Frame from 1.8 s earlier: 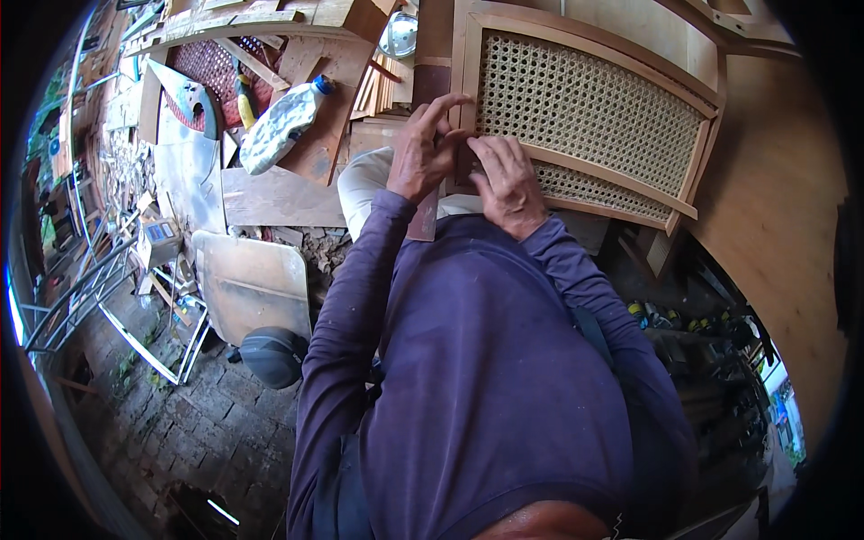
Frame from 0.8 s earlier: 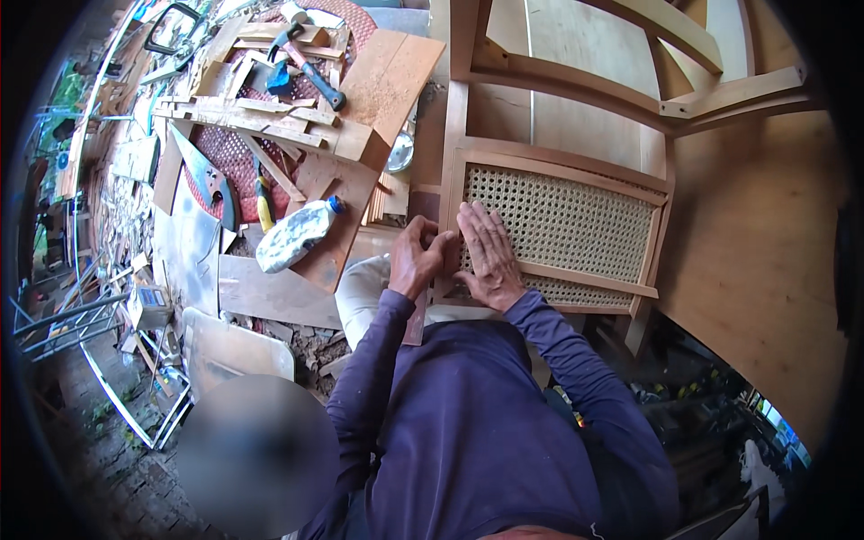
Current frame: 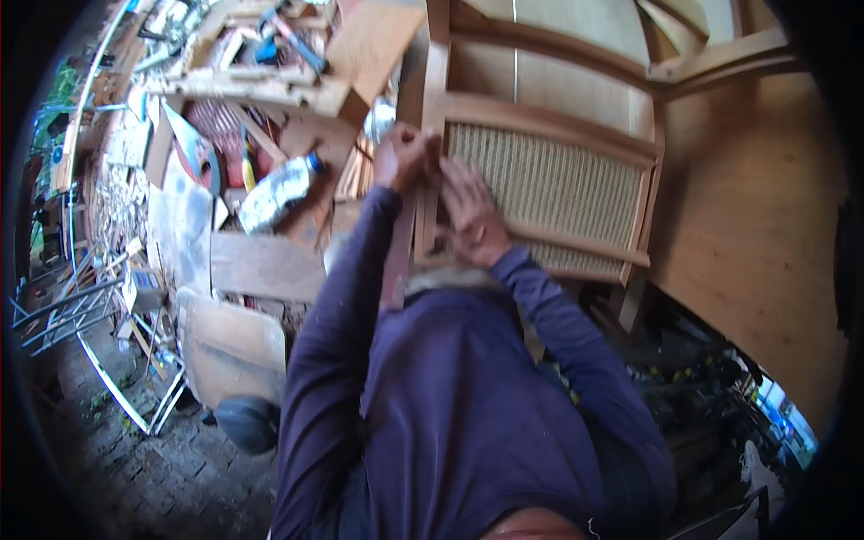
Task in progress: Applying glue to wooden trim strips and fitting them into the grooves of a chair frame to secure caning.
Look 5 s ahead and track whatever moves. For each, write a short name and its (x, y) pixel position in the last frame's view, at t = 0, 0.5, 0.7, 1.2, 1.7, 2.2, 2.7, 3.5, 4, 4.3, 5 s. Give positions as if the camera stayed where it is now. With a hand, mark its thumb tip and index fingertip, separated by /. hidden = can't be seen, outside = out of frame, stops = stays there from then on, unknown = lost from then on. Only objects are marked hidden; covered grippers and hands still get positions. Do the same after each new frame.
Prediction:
long wooden trim strip: (551, 236) (563, 241) (566, 241) (558, 239) (556, 235) (498, 189) (413, 183) (395, 193) (402, 188) (411, 182) (422, 170)
plastic glue bottle with blue cap: (278, 193) (278, 193) (292, 178) (293, 182) (281, 193) (349, 200) (348, 130) (325, 147) (317, 155) (331, 168) (332, 196)
left hand: (428, 132)/(420, 144) (360, 206)/(348, 184) (300, 188)/(290, 155) (290, 195)/(282, 168) (279, 200)/(272, 179) (346, 202)/(341, 173) (335, 126)/(295, 111) (331, 144)/(298, 127) (321, 151)/(299, 130) (336, 163)/(306, 145) (336, 188)/(314, 173)
right hand: (436, 227)/(441, 171) (554, 250)/(556, 224) (578, 255)/(578, 233) (571, 238)/(560, 245) (586, 236)/(578, 239) (472, 224)/(467, 196) (406, 228)/(388, 205) (387, 237)/(384, 217) (402, 230)/(378, 210) (402, 222)/(381, 199) (402, 215)/(388, 202)

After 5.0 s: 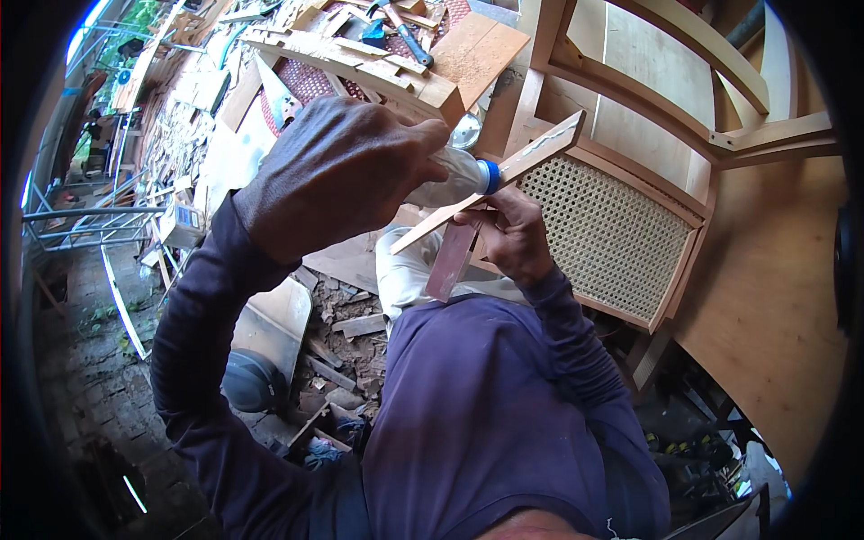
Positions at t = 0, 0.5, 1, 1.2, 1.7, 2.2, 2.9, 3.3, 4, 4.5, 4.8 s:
long wooden trim strip: (497, 180) (497, 183) (512, 175) (514, 176) (521, 172) (531, 166) stops
plastic glue bottle with blue cap: (435, 177) (454, 168) (442, 185) (433, 193) (420, 204) (402, 213) (382, 223) (371, 228) (357, 238) (348, 242) (345, 240)
left hand: (432, 173)/(417, 154) (432, 159)/(433, 138) (442, 181)/(424, 163) (431, 190)/(409, 176) (419, 199)/(403, 186) (403, 207)/(384, 198) (384, 220)/(365, 216) (373, 226)/(357, 221) (361, 236)/(347, 229) (353, 240)/(339, 234) (352, 242)/(340, 236)
right hand: (470, 216)/(462, 201) (470, 216)/(463, 198) (472, 216)/(470, 194) (477, 208)/(476, 189) (494, 203)/(486, 178) (506, 194)/(501, 170) (518, 188)/(513, 164) (525, 184)/(519, 160) (535, 180)/(529, 156) (553, 177)/(546, 152) (557, 178)/(550, 151)

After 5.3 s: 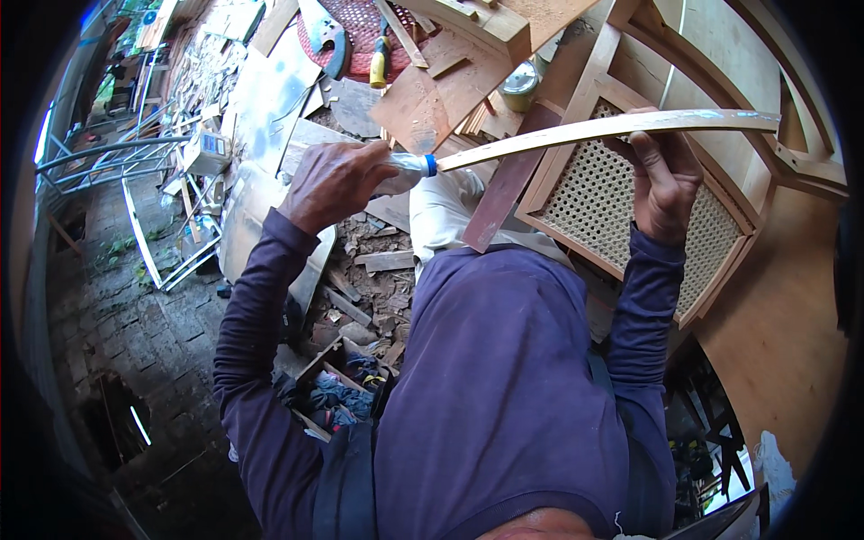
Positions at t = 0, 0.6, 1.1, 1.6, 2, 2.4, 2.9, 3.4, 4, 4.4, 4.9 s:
long wooden trim strip: (606, 127) (606, 125) (619, 129) (627, 138) (643, 176) (644, 189) (655, 205) (651, 228) (646, 247) (643, 252) (628, 257)
plastic glue bottle with blue cap: (382, 171) (376, 159) (392, 147) (384, 118) (399, 101) (391, 102) (401, 96) stops
left hand: (392, 170)/(375, 163) (387, 156)/(370, 144) (409, 148)/(392, 140) (382, 118)/(369, 106) (396, 101)/(400, 93) (393, 92)/(396, 78) (537, 172)/(547, 159) (616, 225)/(629, 217) (630, 249)/(637, 240) (602, 198)/(600, 166) (550, 168)/(537, 147)
right hand: (640, 138)/(638, 113) (650, 140)/(647, 115) (639, 144)/(637, 120) (646, 152)/(646, 130) (666, 190)/(670, 168) (662, 203)/(663, 184) (682, 225)/(688, 210) (675, 240)/(674, 238) (649, 263)/(655, 238) (652, 263)/(653, 245) (631, 263)/(632, 250)

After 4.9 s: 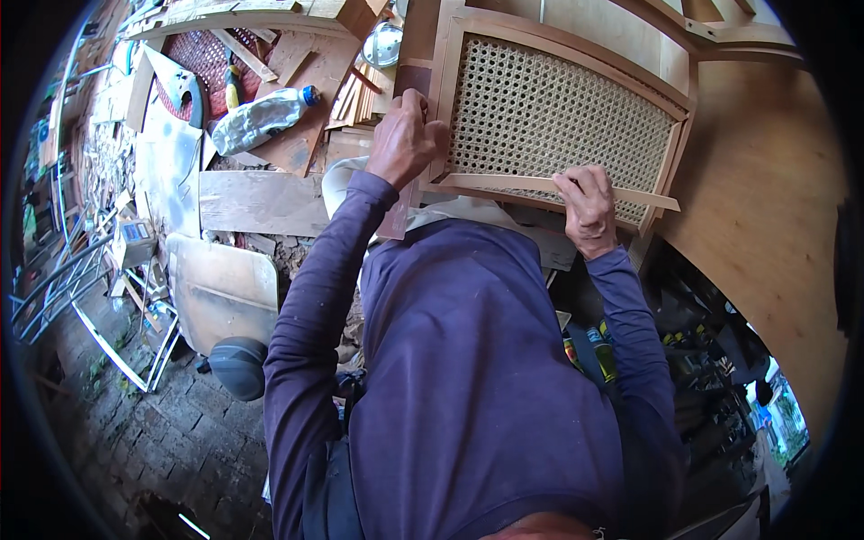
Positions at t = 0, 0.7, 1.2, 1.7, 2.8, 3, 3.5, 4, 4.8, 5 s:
long wooden trim strip: (558, 186) (553, 187) (547, 193) (551, 198) (564, 202) (566, 202) (562, 201) (573, 207) (557, 201) (553, 199)
short mitered wooden trim strip: (666, 173) (666, 173) (666, 173) (666, 173) (661, 173) (659, 175) (716, 204) (625, 201) (696, 155) (643, 79)
left hand: (440, 126)/(419, 110) (438, 126)/(419, 113) (435, 126)/(418, 113) (427, 149)/(415, 123) (648, 176)/(664, 185) (649, 181)/(660, 186) (704, 202)/(715, 201) (615, 208)/(622, 200) (684, 157)/(677, 148) (631, 101)/(618, 82)
right hand: (564, 191)/(559, 178) (555, 193)/(549, 180) (549, 198)/(544, 186) (541, 200)/(538, 192) (522, 200)/(526, 195) (519, 201)/(523, 195) (517, 195)/(520, 196) (523, 197)/(518, 211) (522, 194)/(527, 193) (525, 200)/(530, 197)

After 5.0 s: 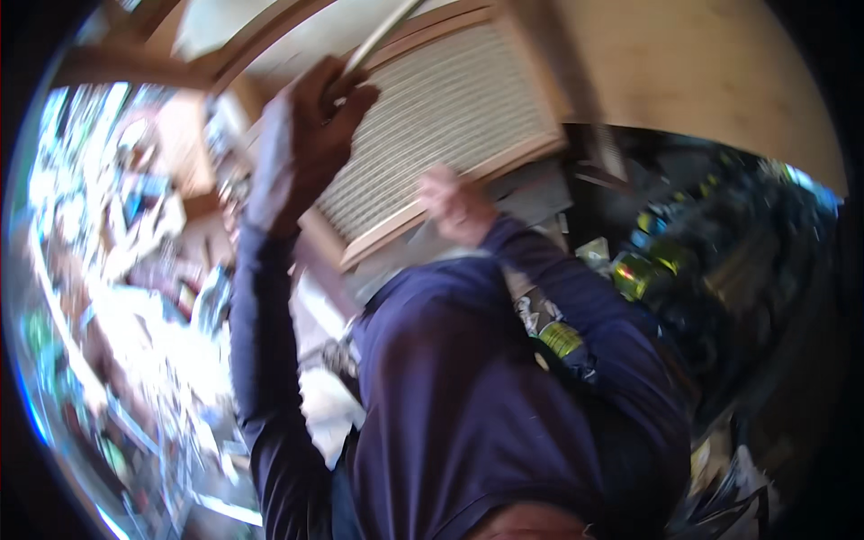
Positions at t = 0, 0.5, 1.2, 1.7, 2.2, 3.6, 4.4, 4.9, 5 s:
long wooden trim strip: (452, 189) (439, 196) (439, 196) (434, 201) (436, 198) (456, 187) (451, 183) (440, 189) (441, 193)
short mitered wooden trim strip: (348, 70) (318, 257) (329, 257) (306, 232) (311, 224) (303, 221) (294, 224) (304, 225) (303, 227)
left hand: (373, 89)/(358, 82) (333, 255)/(314, 257) (355, 254)/(329, 255) (332, 216)/(304, 224) (333, 208)/(301, 223) (318, 216)/(292, 229) (309, 219)/(287, 228) (325, 216)/(295, 222) (326, 218)/(301, 226)
right hand: (430, 210)/(433, 204) (438, 198)/(439, 198) (439, 197)/(439, 193) (442, 198)/(435, 194) (441, 197)/(438, 192) (430, 199)/(425, 189) (524, 137)/(532, 138) (539, 132)/(542, 127) (554, 135)/(550, 135)

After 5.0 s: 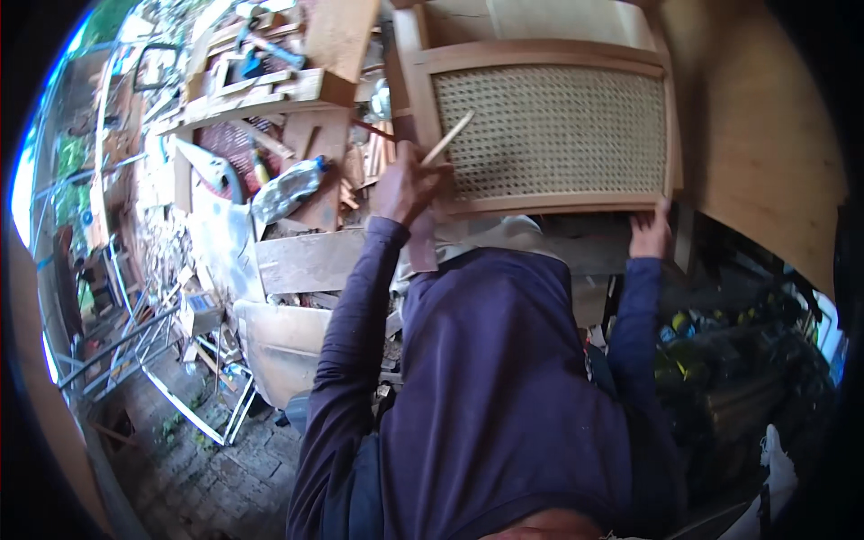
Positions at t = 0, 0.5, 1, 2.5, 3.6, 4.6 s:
short mitered wooden trim strip: (424, 163) (452, 198) (452, 202) (492, 180) (518, 174) (601, 162)
left hand: (447, 168)/(418, 163) (456, 189)/(471, 206) (438, 208)/(461, 221) (490, 201)/(491, 200) (522, 198)/(518, 197) (601, 190)/(587, 185)
right hand: (660, 203)/(655, 202) (503, 178)/(490, 165) (471, 168)/(452, 163) (496, 147)/(480, 141) (526, 146)/(510, 141) (605, 157)/(599, 150)

